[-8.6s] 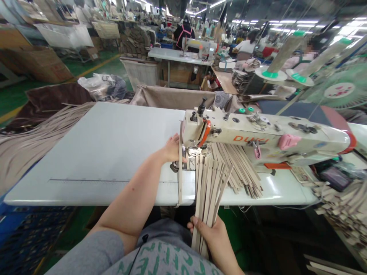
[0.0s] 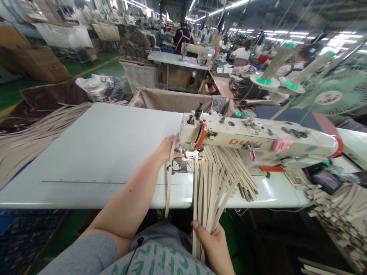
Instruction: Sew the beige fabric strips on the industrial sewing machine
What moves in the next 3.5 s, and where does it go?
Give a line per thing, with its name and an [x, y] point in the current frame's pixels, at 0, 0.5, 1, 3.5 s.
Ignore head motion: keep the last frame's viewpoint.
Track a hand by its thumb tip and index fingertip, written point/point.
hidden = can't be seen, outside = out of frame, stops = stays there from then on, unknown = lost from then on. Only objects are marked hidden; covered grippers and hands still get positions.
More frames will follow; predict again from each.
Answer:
right hand: [193, 218]/[198, 224] [189, 224]/[192, 221] [187, 215]/[189, 210] [192, 220]/[191, 228]

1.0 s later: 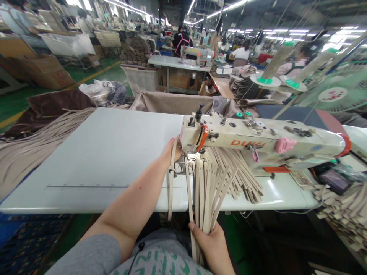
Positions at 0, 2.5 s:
left hand: [185, 147]/[187, 140] [182, 159]/[184, 143]
right hand: [190, 219]/[192, 213] [195, 223]/[195, 231]

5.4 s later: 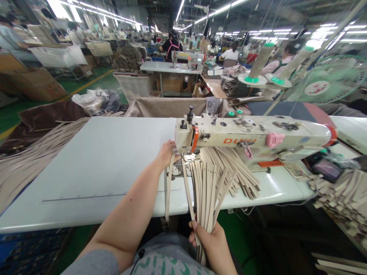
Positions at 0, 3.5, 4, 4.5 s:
right hand: [192, 217]/[192, 224] [192, 215]/[196, 216] [193, 211]/[196, 215] [193, 209]/[195, 212]

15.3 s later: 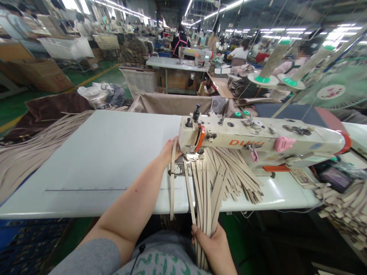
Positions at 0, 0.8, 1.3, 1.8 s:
right hand: [190, 220]/[197, 226] [192, 212]/[195, 216] [191, 211]/[196, 217] [196, 219]/[196, 222]

